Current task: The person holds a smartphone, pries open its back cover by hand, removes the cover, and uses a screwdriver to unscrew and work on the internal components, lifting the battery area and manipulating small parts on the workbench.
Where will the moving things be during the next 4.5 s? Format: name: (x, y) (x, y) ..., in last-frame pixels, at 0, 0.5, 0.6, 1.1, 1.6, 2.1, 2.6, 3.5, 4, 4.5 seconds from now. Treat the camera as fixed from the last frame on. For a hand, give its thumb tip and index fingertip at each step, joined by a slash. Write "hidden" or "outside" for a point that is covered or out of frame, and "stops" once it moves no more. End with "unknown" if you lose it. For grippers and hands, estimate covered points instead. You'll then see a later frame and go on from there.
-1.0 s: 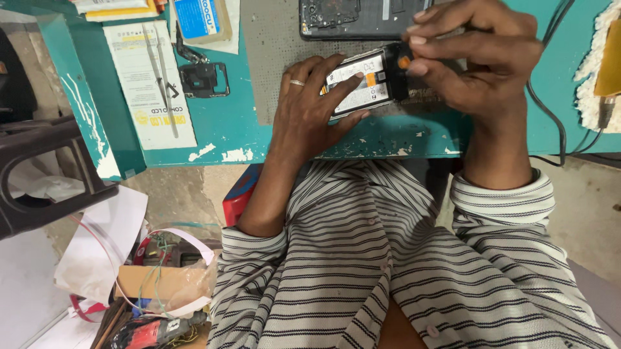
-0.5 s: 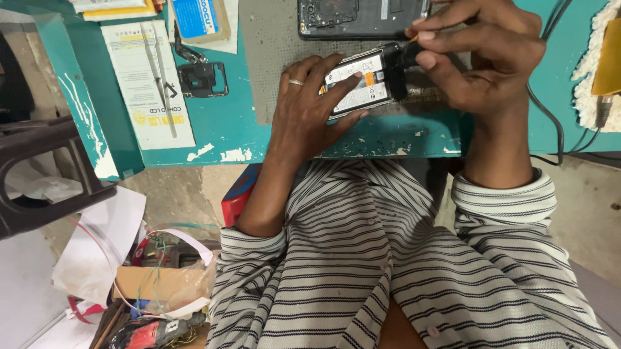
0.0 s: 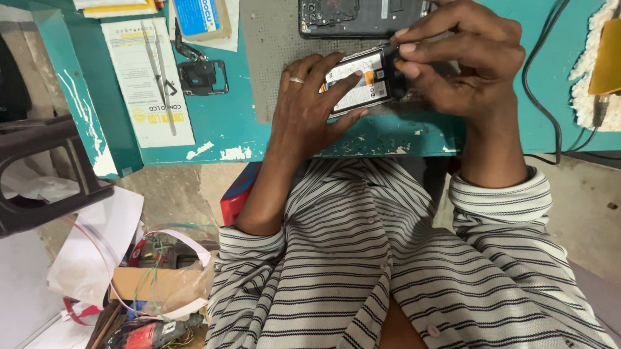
black screwdriver with orange cap: (398, 66) (400, 65) (397, 65) (416, 57) (420, 54) (417, 50) (415, 54) (417, 53) (414, 46) (415, 51)
right hand: (396, 67)/(410, 51) (403, 72)/(416, 54) (394, 83)/(410, 64) (414, 74)/(433, 54) (418, 72)/(431, 52) (429, 54)/(434, 41) (421, 64)/(433, 47) (415, 69)/(430, 50) (417, 54)/(428, 36) (416, 68)/(434, 44)

